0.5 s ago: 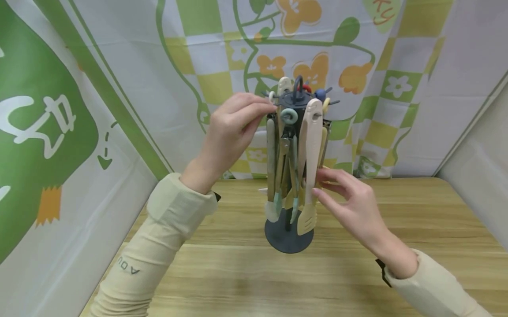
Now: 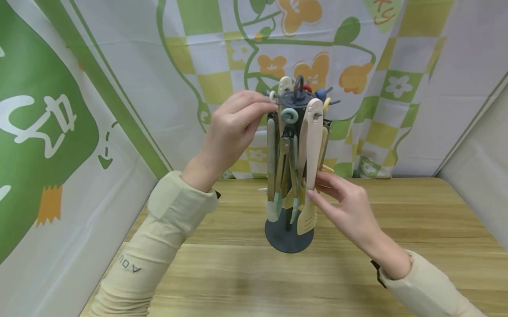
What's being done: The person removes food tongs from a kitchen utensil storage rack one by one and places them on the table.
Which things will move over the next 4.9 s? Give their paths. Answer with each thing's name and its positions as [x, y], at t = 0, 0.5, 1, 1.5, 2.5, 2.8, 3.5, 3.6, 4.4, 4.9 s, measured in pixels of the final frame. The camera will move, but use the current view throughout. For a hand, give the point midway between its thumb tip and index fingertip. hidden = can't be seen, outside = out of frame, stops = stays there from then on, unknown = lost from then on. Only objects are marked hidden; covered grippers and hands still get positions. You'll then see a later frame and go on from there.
beige plastic slotted tongs: [311, 166] [311, 165] [310, 166] [308, 167] [317, 171] [319, 174] [324, 173] [325, 173] [338, 177] [352, 180]
right hand: [301, 184] [299, 185] [294, 181] [294, 181] [303, 186] [304, 188] [310, 188] [311, 189] [323, 193] [338, 196]

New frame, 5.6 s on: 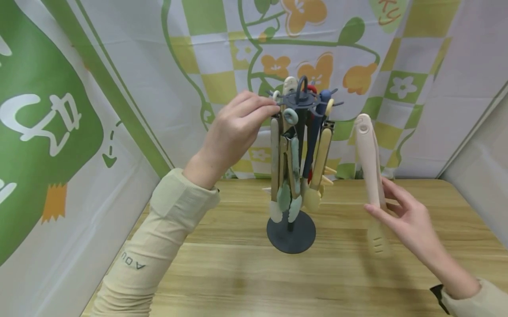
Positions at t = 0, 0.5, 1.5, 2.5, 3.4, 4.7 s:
beige plastic slotted tongs: [373, 185] [381, 191] [384, 206] [384, 223] [381, 234] [380, 243]
right hand: [362, 191] [369, 191] [372, 200] [368, 215] [364, 228] [363, 238]

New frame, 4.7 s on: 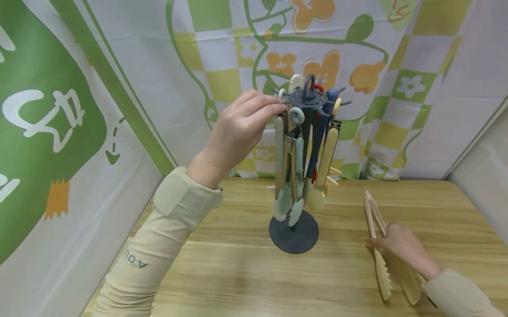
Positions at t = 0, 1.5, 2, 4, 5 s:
beige plastic slotted tongs: [385, 246] [382, 248] [376, 254] stops
right hand: [367, 240] [363, 244] [365, 235] [332, 183] [319, 179]

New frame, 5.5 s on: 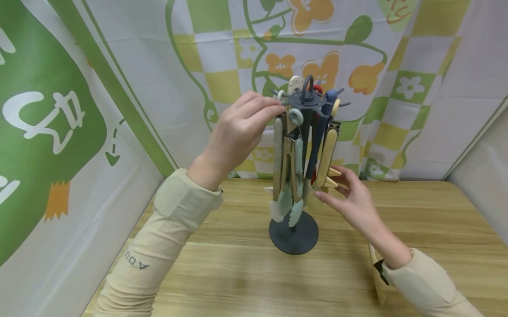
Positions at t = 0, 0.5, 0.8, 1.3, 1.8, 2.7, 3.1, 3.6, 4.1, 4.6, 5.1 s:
yellow silicone and steel tongs: [326, 158] [326, 159] [327, 159] [330, 160] [334, 161] [337, 160] [341, 159] [345, 158] [353, 159] [359, 161] [363, 163]
right hand: [315, 179] [310, 180] [311, 179] [317, 181] [322, 185] [325, 183] [327, 183] [330, 181] [337, 181] [341, 185] [346, 184]

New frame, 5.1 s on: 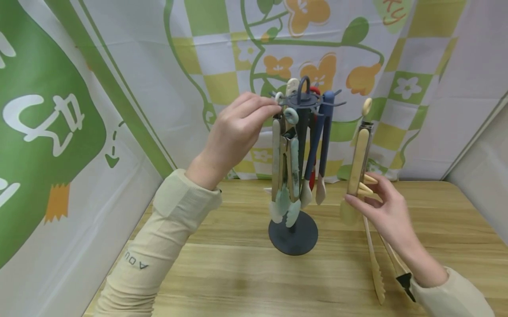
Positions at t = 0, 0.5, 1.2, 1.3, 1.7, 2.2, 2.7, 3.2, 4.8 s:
yellow silicone and steel tongs: [360, 163] [363, 163] [375, 166] [377, 167] [384, 169] [392, 173] [404, 177] [413, 181] [419, 216]
right hand: [344, 185] [347, 184] [359, 189] [361, 189] [368, 191] [375, 195] [386, 197] [397, 201] [408, 225]

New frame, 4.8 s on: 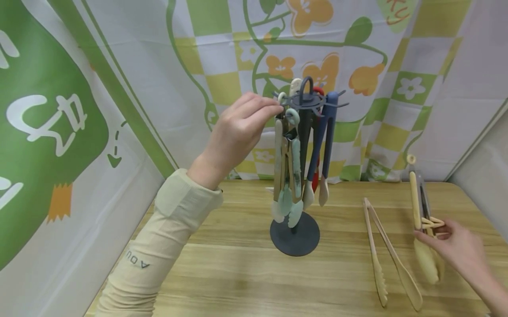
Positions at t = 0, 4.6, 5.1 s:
yellow silicone and steel tongs: [422, 217] [409, 249] [410, 251]
right hand: [411, 227] [396, 253] unknown

